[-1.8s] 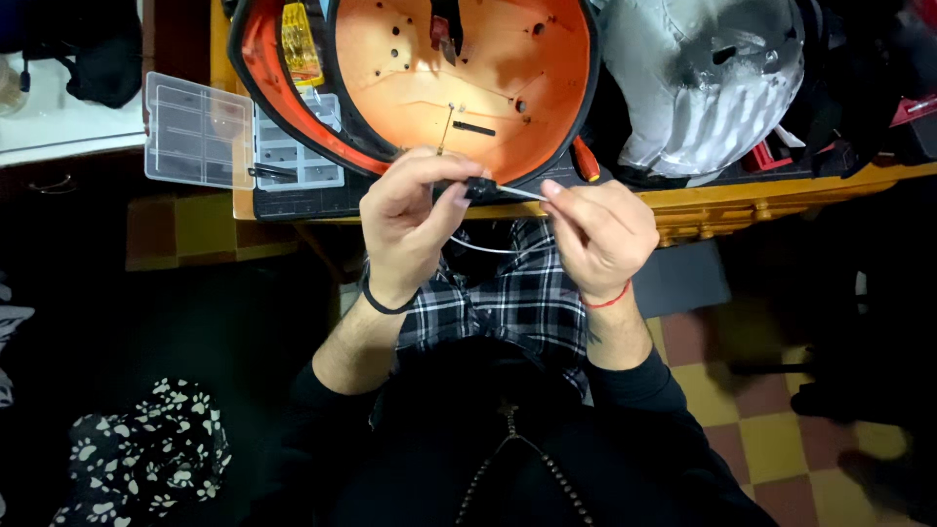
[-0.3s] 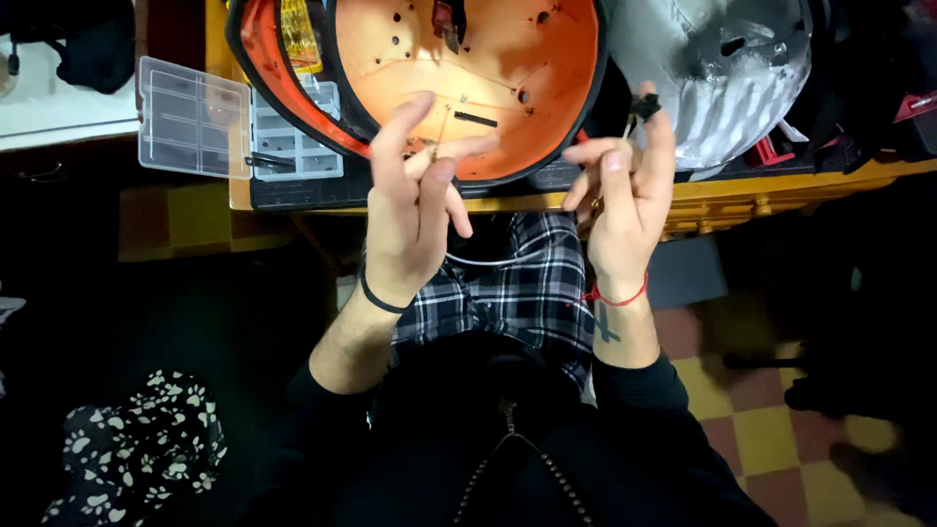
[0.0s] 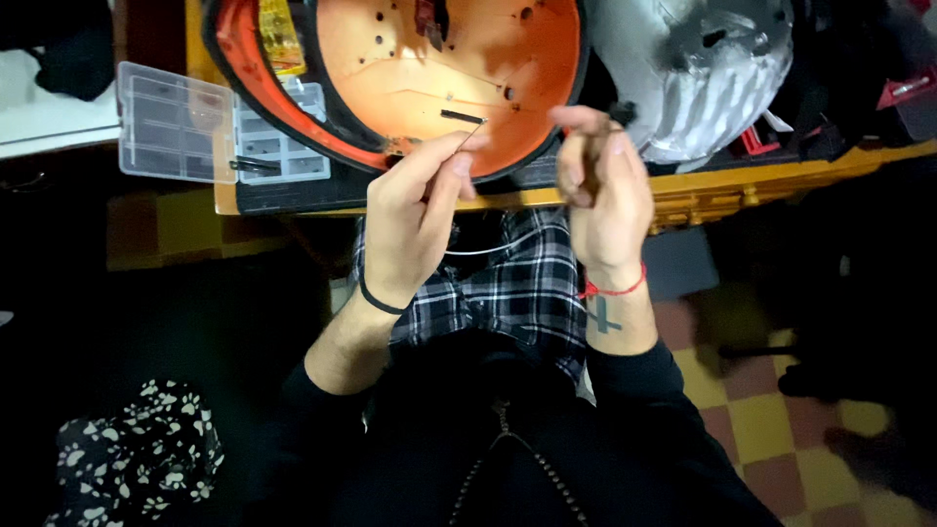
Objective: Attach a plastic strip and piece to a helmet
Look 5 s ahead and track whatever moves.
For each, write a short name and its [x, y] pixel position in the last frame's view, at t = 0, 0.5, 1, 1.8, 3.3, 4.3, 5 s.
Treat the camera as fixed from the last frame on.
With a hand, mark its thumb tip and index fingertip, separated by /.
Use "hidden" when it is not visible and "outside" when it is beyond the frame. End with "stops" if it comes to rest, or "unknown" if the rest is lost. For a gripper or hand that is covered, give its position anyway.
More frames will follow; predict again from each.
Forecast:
thin white cable with black end piece: [480, 252] [470, 261] [470, 278] [475, 282] [468, 278] [470, 263] [476, 254]
left hand: [464, 154]/[481, 136] [508, 161]/[511, 170] [516, 168]/[503, 184] [536, 186]/[523, 192] [531, 186]/[521, 193] [520, 184]/[515, 186] [520, 169]/[524, 156]
right hand: [617, 134]/[559, 109] [519, 166]/[513, 155] [523, 164]/[527, 141] [535, 170]/[544, 149] [547, 146]/[561, 126] [534, 153]/[535, 146] [541, 156]/[539, 136]

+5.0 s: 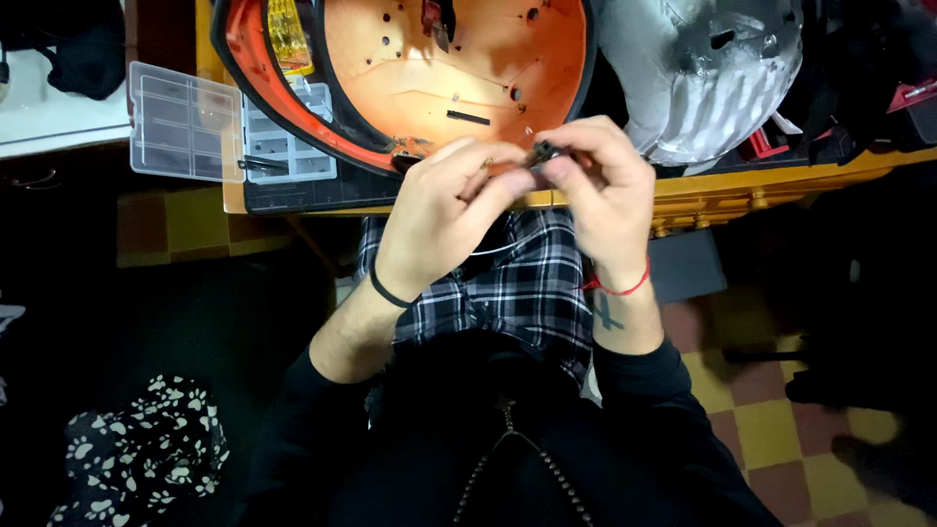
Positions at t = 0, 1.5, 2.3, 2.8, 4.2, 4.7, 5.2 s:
thin white cable with black end piece: [480, 253] [496, 209] [489, 199] [497, 199] [484, 75] [432, 23] [403, 27]
left hand: [525, 168]/[529, 155] [499, 164]/[514, 152] [500, 163]/[506, 150] [497, 170]/[510, 152] [288, 85]/[281, 99] [362, 103]/[373, 100] [331, 102]/[343, 119]
right hand: [546, 155]/[544, 136] [537, 165]/[537, 145] [516, 163]/[501, 157] [522, 171]/[508, 169] [688, 73]/[662, 61] [550, 83]/[532, 70] [505, 136]/[510, 88]

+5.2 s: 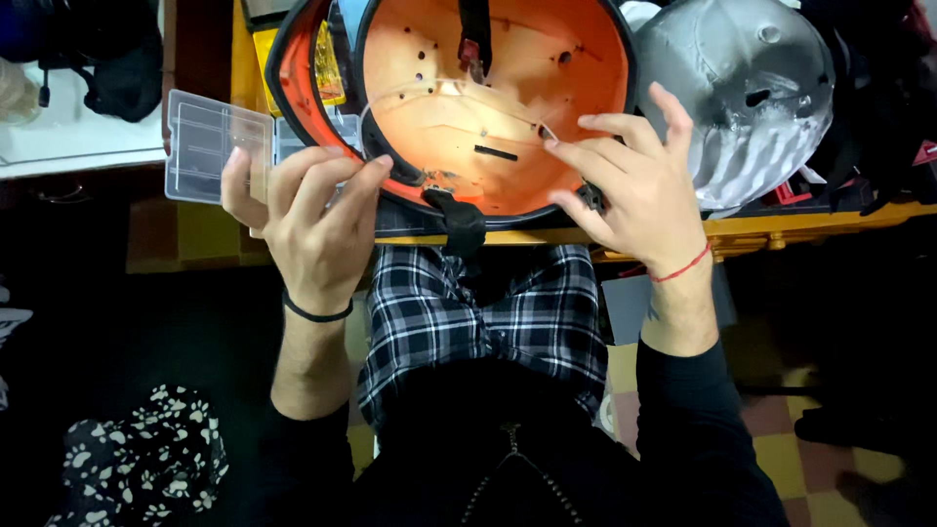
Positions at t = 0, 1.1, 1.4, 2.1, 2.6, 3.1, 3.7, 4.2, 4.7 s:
thin white cable with black end piece: [451, 83] [451, 122] [455, 144] [462, 144] [464, 128] [515, 96] [624, 61] [698, 67] [706, 93]
left hand: [376, 151]/[386, 169] [314, 159]/[316, 131] [318, 146]/[306, 133] [332, 151]/[329, 137] [306, 173]/[270, 153] [333, 136]/[281, 69] [332, 131]/[283, 77] [346, 134]/[248, 82] [357, 114]/[268, 65]
right hand: [543, 189]/[550, 143] [564, 197]/[580, 150] [571, 193]/[596, 158] [582, 201]/[601, 173] [599, 186]/[616, 159] [691, 177]/[700, 172] [918, 229]/[864, 222] outside/[917, 240] outside/[925, 241]

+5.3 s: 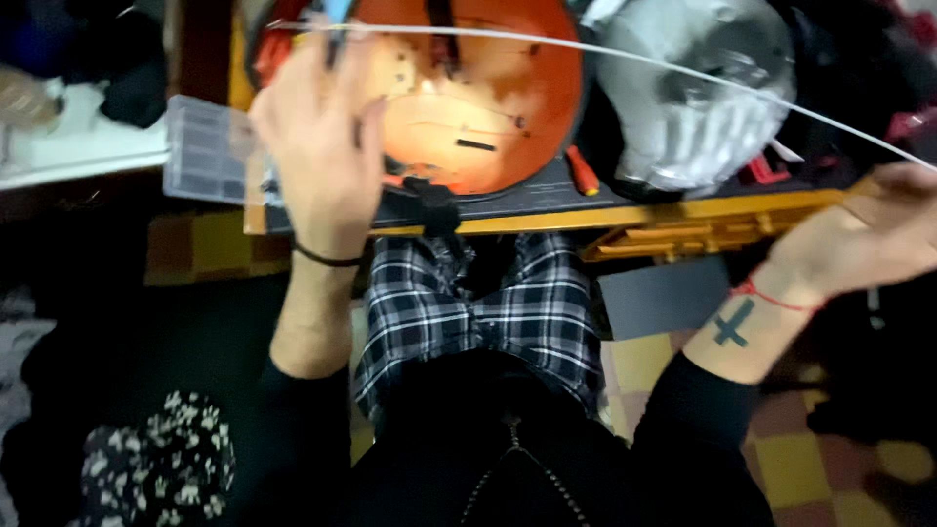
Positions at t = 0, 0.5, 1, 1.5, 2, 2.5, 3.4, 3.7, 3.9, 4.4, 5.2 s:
thin white cable with black end piece: [630, 56] [565, 87] [537, 73] [466, 69] [499, 91] [498, 69] [435, 48] [421, 32] [239, 89] [219, 125] [242, 258]
left hand: [374, 98]/[350, 31] [314, 84]/[326, 63] [362, 121]/[361, 108] [443, 151]/[442, 148] [473, 165]/[478, 152] [481, 173]/[491, 168] [457, 233]/[498, 228] [377, 196]/[419, 162] [252, 178]/[235, 137] [10, 217]/outside [149, 167]/[111, 128]
right hand: outside/[912, 201] [858, 158]/[842, 158] [716, 154]/[722, 138] [537, 198]/[535, 145] [483, 183]/[483, 140] [486, 189]/[504, 161] [613, 236]/[617, 209] [662, 218]/[663, 196] [586, 233]/[582, 229] [439, 283]/[440, 271] [418, 271]/[402, 268]

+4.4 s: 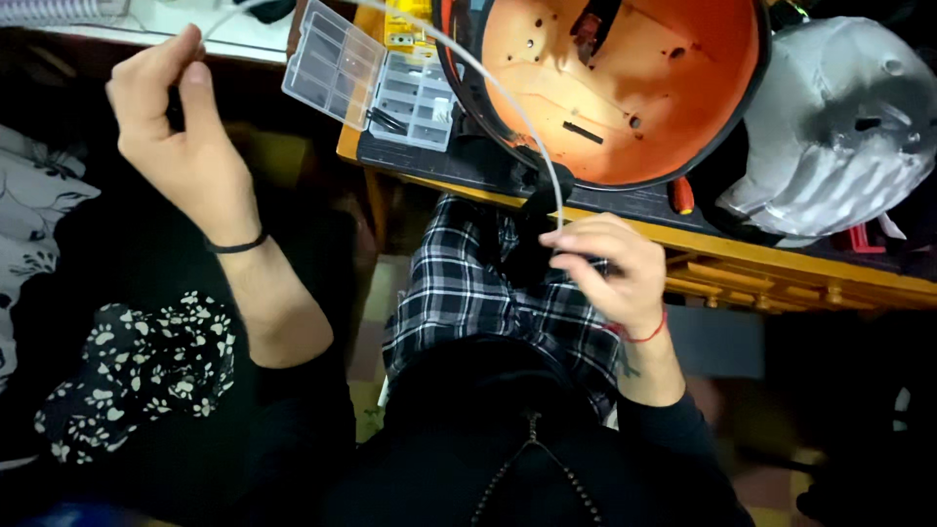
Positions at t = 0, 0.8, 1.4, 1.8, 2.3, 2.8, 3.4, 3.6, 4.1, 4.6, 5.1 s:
thin white cable with black end piece: [432, 32] [370, 175] [416, 145] [418, 140] [408, 110] [412, 112] [403, 111] [403, 111] [402, 104] [468, 70] [468, 70]
left hand: [197, 63]/[199, 34] [301, 60]/[282, 9] [405, 111]/[380, 61] [419, 124]/[422, 116] [402, 78]/[408, 72] [413, 63]/[404, 33] [415, 76]/[400, 45] [413, 76]/[395, 50] [403, 76]/[390, 61] [510, 107]/[516, 90] [567, 130]/[578, 137]
right hand: [553, 257]/[560, 245] [525, 240]/[513, 232] [532, 214]/[522, 208] [510, 231]/[507, 229] [572, 189]/[599, 150] [618, 154]/[604, 163] [603, 172]/[605, 168] [607, 171]/[606, 168] [605, 171]/[611, 166] [630, 191]/[639, 171] [632, 201]/[627, 200]

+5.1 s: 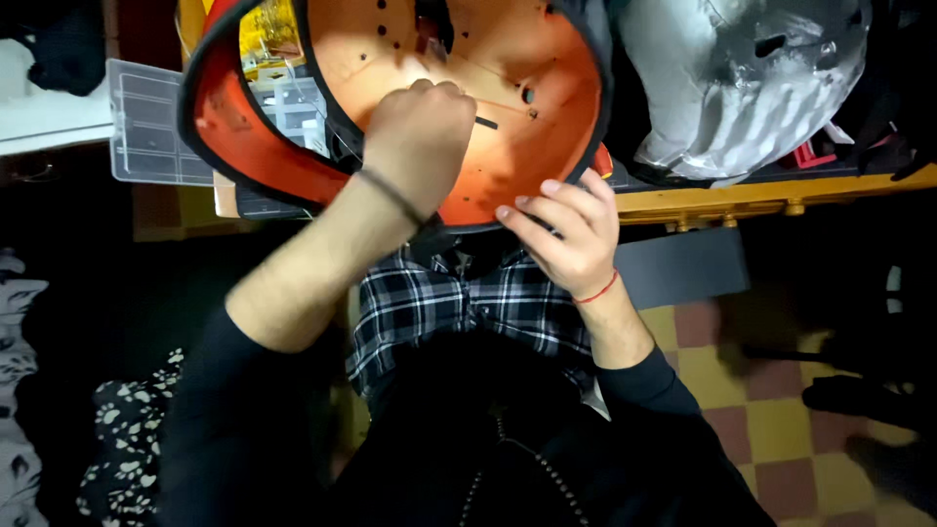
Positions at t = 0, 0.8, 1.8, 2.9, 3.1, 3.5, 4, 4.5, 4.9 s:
orange helmet shell: [425, 91] [428, 91] [403, 53] [403, 53] [403, 53] [411, 43] [412, 39] [408, 83] [417, 96]
black plastic strip: [480, 120] [507, 113] [485, 166] [448, 172] [460, 172] [465, 155] [435, 144] [304, 123] [299, 53]
left hand: [437, 131]/[454, 133] [475, 130]/[483, 127] [483, 176]/[414, 87] [465, 166]/[471, 148] [473, 166]/[474, 141] [442, 153]/[450, 123] [405, 139]/[437, 128] [319, 122]/[295, 101] [292, 54]/[298, 44]
right hand: [509, 211]/[504, 213] [520, 217]/[515, 210] [511, 193]/[533, 145] [480, 180]/[513, 123] [485, 173]/[499, 149] [493, 152]/[507, 140] [459, 177]/[475, 144] [470, 225]/[473, 218] [472, 242]/[475, 233]

